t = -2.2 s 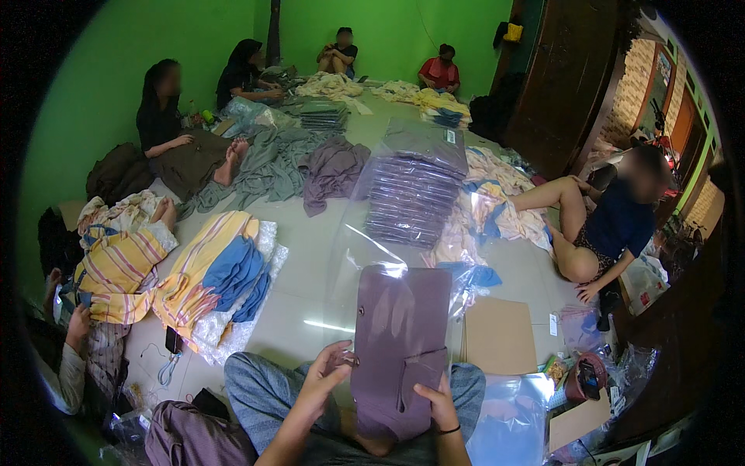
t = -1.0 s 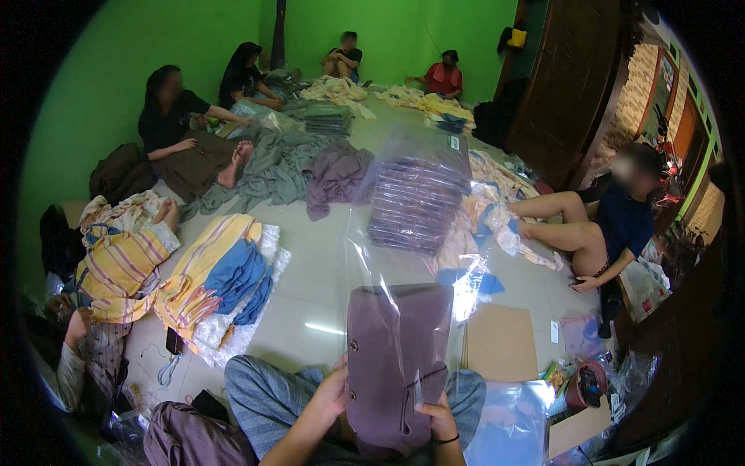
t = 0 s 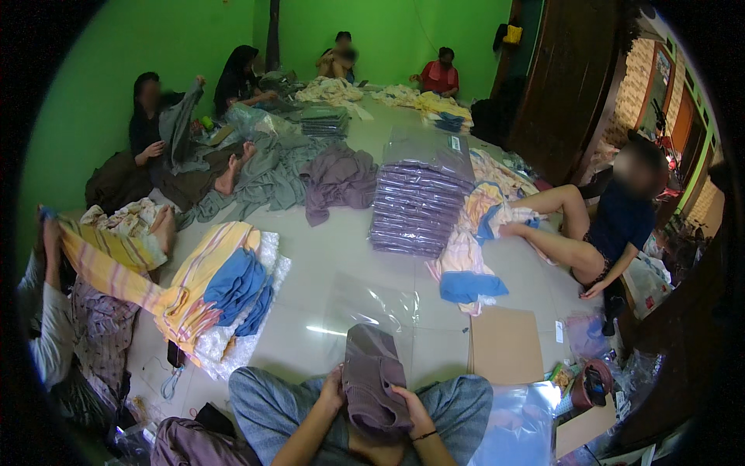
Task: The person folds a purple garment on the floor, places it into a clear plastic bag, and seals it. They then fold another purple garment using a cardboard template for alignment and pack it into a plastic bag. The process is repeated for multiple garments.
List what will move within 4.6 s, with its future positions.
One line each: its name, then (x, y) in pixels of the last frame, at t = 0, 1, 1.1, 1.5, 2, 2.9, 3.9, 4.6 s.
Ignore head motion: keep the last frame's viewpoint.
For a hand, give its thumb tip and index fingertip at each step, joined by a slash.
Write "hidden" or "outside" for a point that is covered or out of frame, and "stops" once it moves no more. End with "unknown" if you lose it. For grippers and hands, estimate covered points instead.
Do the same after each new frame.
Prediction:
folded purple garment: (374, 380) (378, 369) (379, 368) (374, 368) (376, 367) (376, 365) (403, 343) (371, 345)
clear plastic bag: (375, 338) (375, 336) (376, 334) (368, 333) (376, 335) (377, 325) (405, 292) (368, 323)
left hand: (341, 366)/(346, 366) (346, 373)/(353, 371) (340, 372)/(350, 370) (343, 369)/(358, 371) (339, 372)/(351, 372) (351, 352)/(332, 345) (372, 386)/(356, 350) (361, 371)/(356, 370)
right hand: (392, 386)/(383, 386) (394, 377)/(388, 372) (393, 377)/(388, 371) (389, 379)/(385, 371) (390, 377)/(387, 370) (386, 379)/(387, 367) (405, 380)/(413, 361) (379, 370)/(391, 342)

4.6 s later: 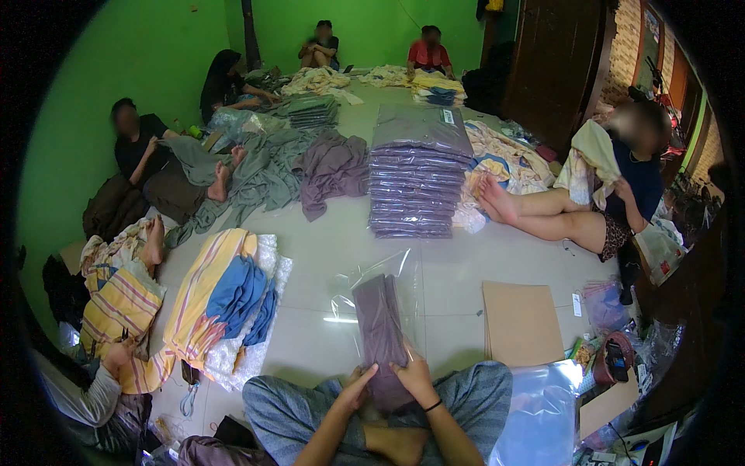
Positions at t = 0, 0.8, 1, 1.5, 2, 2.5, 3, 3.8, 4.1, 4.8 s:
folded purple garment: (382, 339) (385, 334) (386, 332) (384, 335) (385, 336) (386, 336) (385, 337) (383, 335) (388, 329) (389, 324)
left hand: (375, 367)/(371, 365) (358, 375)/(359, 369) outside outside outside outside outside (321, 351)/(311, 332) (380, 362)/(365, 356) (371, 359)/(369, 361)
right hand: (393, 365)/(402, 334) (406, 360)/(402, 336) (407, 360)/(400, 337) (405, 367)/(400, 341) (407, 366)/(402, 341) (406, 367)/(402, 340) (409, 367)/(403, 341) (404, 365)/(400, 340) (403, 368)/(409, 338) (404, 359)/(410, 330)

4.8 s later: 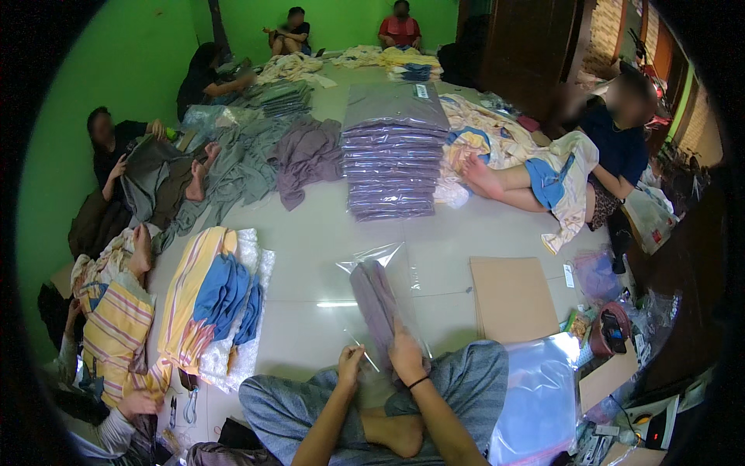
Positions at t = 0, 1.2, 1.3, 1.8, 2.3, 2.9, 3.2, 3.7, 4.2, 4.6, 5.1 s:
folded purple garment: (377, 309) (396, 317) (386, 323) (382, 325) (379, 317) (374, 310) (375, 304) (370, 308) (369, 257) (366, 282) (366, 282)
clear plastic bag: (377, 305) (388, 312) (377, 315) (375, 308) (375, 297) (373, 298) (372, 297) (361, 312) (362, 266) (367, 288) (366, 288)
left hand: (362, 346)/(361, 348) (358, 343)/(360, 342) (348, 342)/(354, 344) (337, 337)/(333, 338) (335, 338)/(332, 339) (323, 350)/(323, 354) (322, 324)/(322, 327) (254, 259)/(265, 259) (273, 294)/(281, 292) (334, 350)/(314, 337) (352, 337)/(356, 321)
right hand: (396, 344)/(399, 313) (368, 350)/(370, 336) (358, 366)/(355, 348) (426, 315)/(432, 309) (429, 325)/(431, 324) (426, 347)/(430, 353) (426, 322)/(424, 324) (473, 263)/(461, 258) (461, 268)/(455, 261) (406, 352)/(412, 332) (365, 362)/(363, 346)

